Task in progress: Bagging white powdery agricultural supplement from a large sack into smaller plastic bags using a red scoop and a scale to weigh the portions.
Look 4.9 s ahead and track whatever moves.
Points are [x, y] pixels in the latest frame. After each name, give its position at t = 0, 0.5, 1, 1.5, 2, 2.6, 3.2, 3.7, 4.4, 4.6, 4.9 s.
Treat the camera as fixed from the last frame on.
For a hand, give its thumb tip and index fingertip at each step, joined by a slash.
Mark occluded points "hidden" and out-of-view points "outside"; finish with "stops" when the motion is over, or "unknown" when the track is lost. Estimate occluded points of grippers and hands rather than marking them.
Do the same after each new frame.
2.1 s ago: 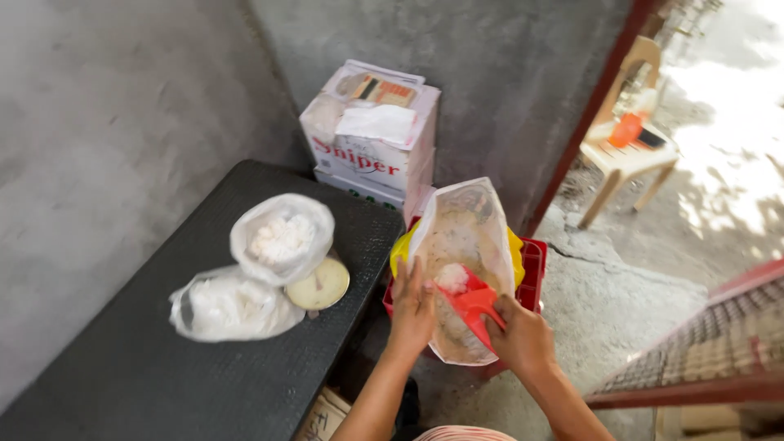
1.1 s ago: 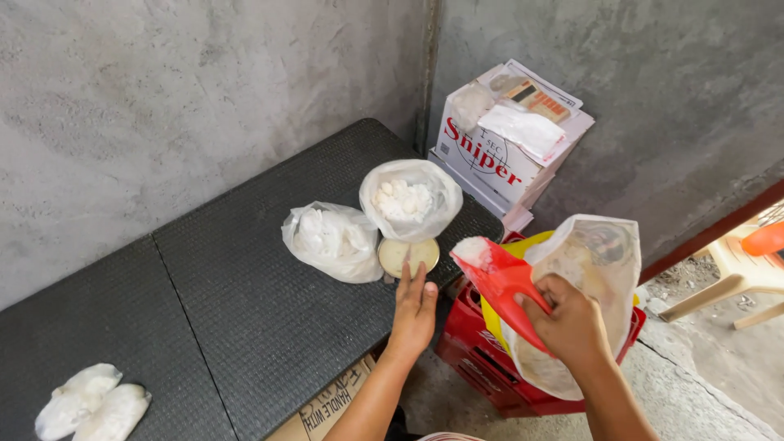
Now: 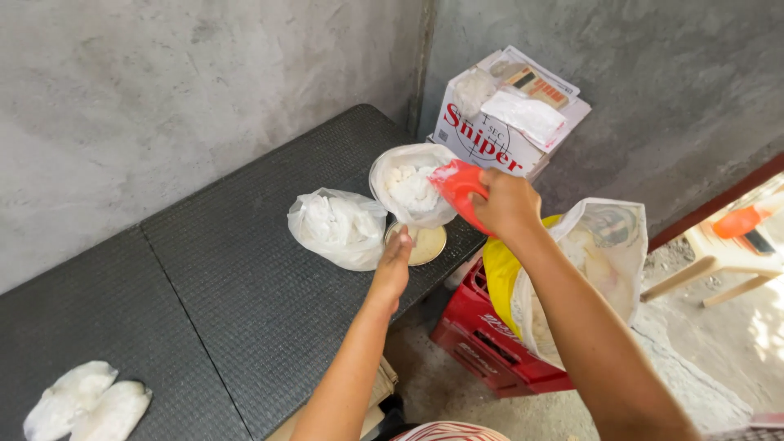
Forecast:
red plastic scoop: [463, 190] [567, 305] [649, 324] [577, 309] [575, 303] [565, 292] [615, 312] [558, 295] [447, 204] [500, 230] [596, 306]
left hand: [405, 234]/[404, 226] [521, 329]/[517, 314] [562, 350]/[549, 331] [548, 301]/[542, 286] [556, 308]/[548, 288] [558, 320]/[548, 300] [582, 340]/[566, 315] [505, 302]/[490, 282] [394, 263]/[392, 250] [440, 274]/[436, 261] [529, 313]/[520, 296]
right hand: [472, 197]/[484, 188] [593, 315]/[600, 319] [670, 338]/[683, 342] [588, 321]/[603, 319] [585, 315]/[594, 317] [576, 304]/[587, 302] [636, 336]/[652, 333] [587, 317]/[601, 307] [458, 211]/[468, 199] [516, 237]/[534, 230] [615, 315]/[623, 323]

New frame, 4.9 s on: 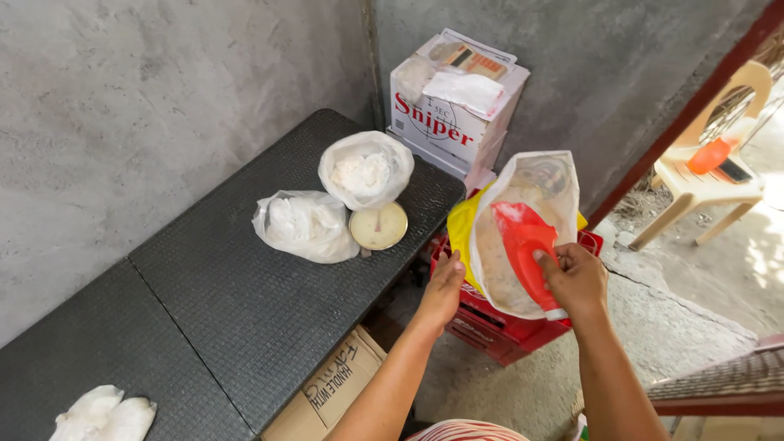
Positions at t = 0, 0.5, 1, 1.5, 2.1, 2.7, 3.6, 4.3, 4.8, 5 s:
red plastic scoop: [529, 251] [517, 270] [487, 253] [487, 253] [487, 253] hidden hidden hidden hidden hidden
small plastic bag of white powder: [365, 169] [365, 169] [365, 169] [355, 176] [359, 187] [338, 188] [257, 370] [241, 391] [263, 379] [251, 390]
left hand: [460, 264]/[458, 252] [472, 283]/[465, 267] [384, 239]/[375, 223] [326, 193]/[311, 176] [329, 174]/[319, 169] [256, 210]/[270, 193] [214, 422]/[219, 416] outside [200, 391]/[196, 384] [198, 405]/[184, 409]
right hand: [537, 254]/[548, 261] [516, 270]/[527, 246] [412, 232]/[419, 209] [375, 178]/[387, 148] [380, 152]/[383, 148] [329, 137]/[330, 137] [225, 330]/[222, 327] [201, 339]/[190, 337] [219, 397]/[200, 393] [205, 386]/[187, 381]

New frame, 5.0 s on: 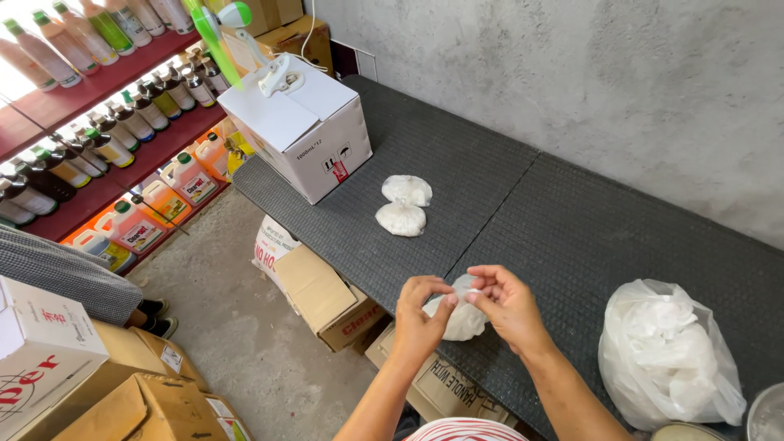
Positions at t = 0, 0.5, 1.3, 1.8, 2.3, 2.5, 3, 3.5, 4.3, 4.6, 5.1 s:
small plastic bag of white powder: [459, 314] [444, 323] [454, 273] [580, 255] [474, 289] [487, 304] [494, 290] [491, 297] [504, 306] [504, 308] [516, 294]
left hand: [456, 301]/[450, 290] [489, 318]/[464, 274] [463, 252]/[462, 245] [554, 225]/[555, 219] [465, 278]/[477, 267] [481, 278]/[490, 273] [488, 282]/[496, 278] [489, 284]/[492, 284] [505, 283]/[500, 287] [504, 284]/[499, 287] [502, 284]/[502, 276]
right hand: [468, 294]/[468, 274] [440, 292]/[433, 273] [568, 306]/[565, 289] [494, 247]/[488, 246] [491, 270]/[493, 268] [492, 264]/[492, 253] [489, 297]/[495, 290] [490, 296]/[492, 293] [512, 291]/[517, 289] [506, 292]/[506, 294] [514, 274]/[516, 274]

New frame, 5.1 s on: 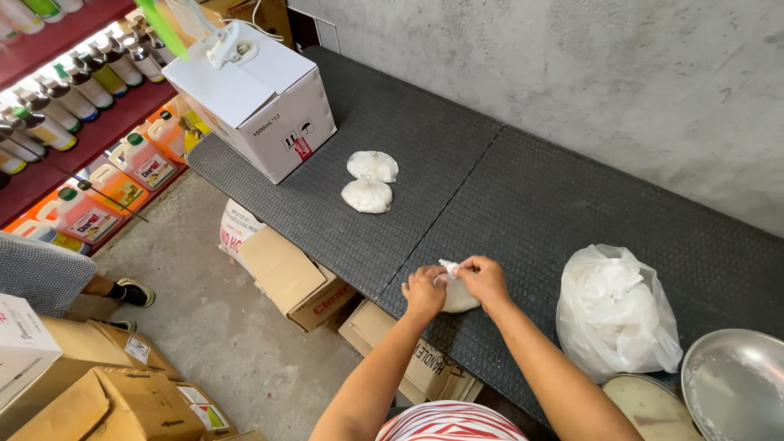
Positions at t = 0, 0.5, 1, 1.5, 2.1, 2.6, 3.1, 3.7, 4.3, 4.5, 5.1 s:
small plastic bag of white powder: [456, 292] [446, 286] [436, 267] [429, 265] [425, 267] [371, 260] [363, 261] [335, 226] [357, 193] [360, 186] [365, 192]
left hand: [445, 281]/[445, 271] [448, 271]/[441, 267] [433, 284]/[422, 261] [429, 290]/[420, 267] [407, 270]/[416, 261] [356, 260]/[364, 249] [344, 256]/[353, 247] [331, 269]/[343, 244] [353, 229]/[363, 207] [357, 219]/[367, 200] [359, 225]/[359, 202]
right hand: [455, 271]/[457, 270] [454, 261]/[458, 262] [456, 270]/[462, 260] [437, 264]/[442, 248] [433, 255]/[438, 249] [387, 253]/[390, 251] [374, 248]/[378, 245] [342, 256]/[365, 229] [371, 217]/[386, 204] [370, 207]/[387, 195] [365, 230]/[396, 215]

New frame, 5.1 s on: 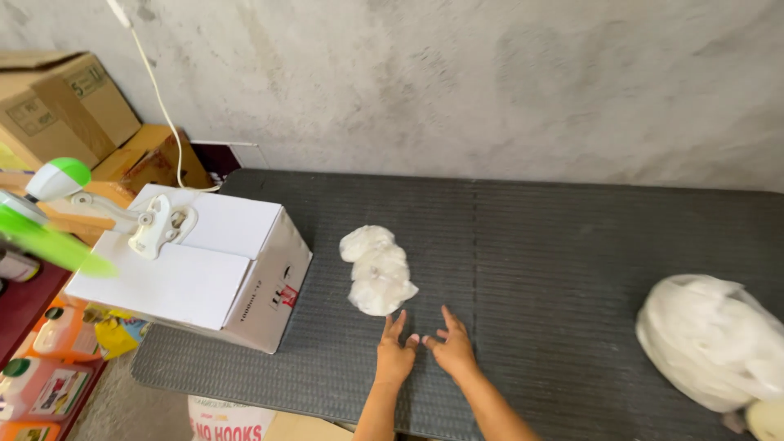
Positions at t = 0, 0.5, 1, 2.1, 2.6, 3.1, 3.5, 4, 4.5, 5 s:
left hand: [416, 338]/[402, 310] [616, 425]/[598, 379] outside outside outside outside outside outside outside outside
right hand: [425, 340]/[446, 306] outside/[656, 402] outside outside outside unknown

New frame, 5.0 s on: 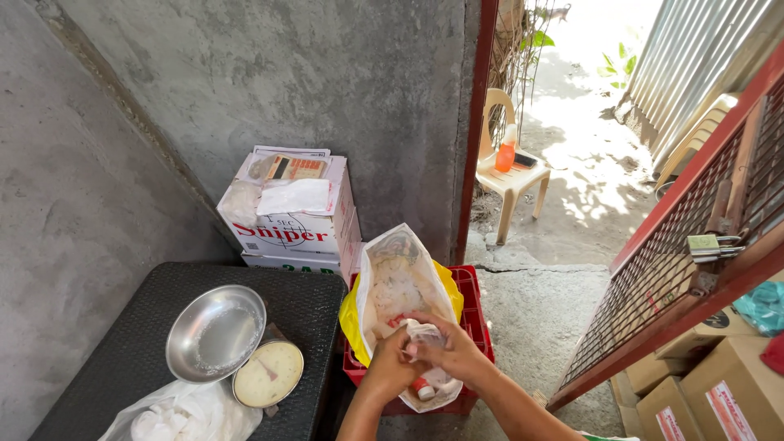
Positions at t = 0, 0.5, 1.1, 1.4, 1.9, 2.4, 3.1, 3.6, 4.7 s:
red plastic scoop: [418, 382] [418, 382] [418, 382] [418, 382] [418, 382] [418, 382] [418, 382] [418, 382] [384, 348]
empty translucent plastic bag: [425, 342] [412, 329] [411, 328] [399, 333] [235, 324] [152, 335] [168, 344] [166, 327] [178, 344]
left hand: [435, 362]/[427, 336] [359, 315]/[369, 303] [362, 311]/[371, 297] [348, 342]/[353, 327] [159, 354]/[184, 345] [133, 369]/[88, 355] [142, 384]/[134, 366] [185, 366]/[154, 337] [343, 341]/[341, 336]
right hand: [411, 349]/[407, 317] [458, 315]/[456, 306] [457, 353]/[454, 344] [442, 283]/[434, 293] [280, 289]/[266, 267] [204, 325]/[178, 283] [218, 310]/[186, 306] [214, 321]/[176, 308] [396, 357]/[383, 329]

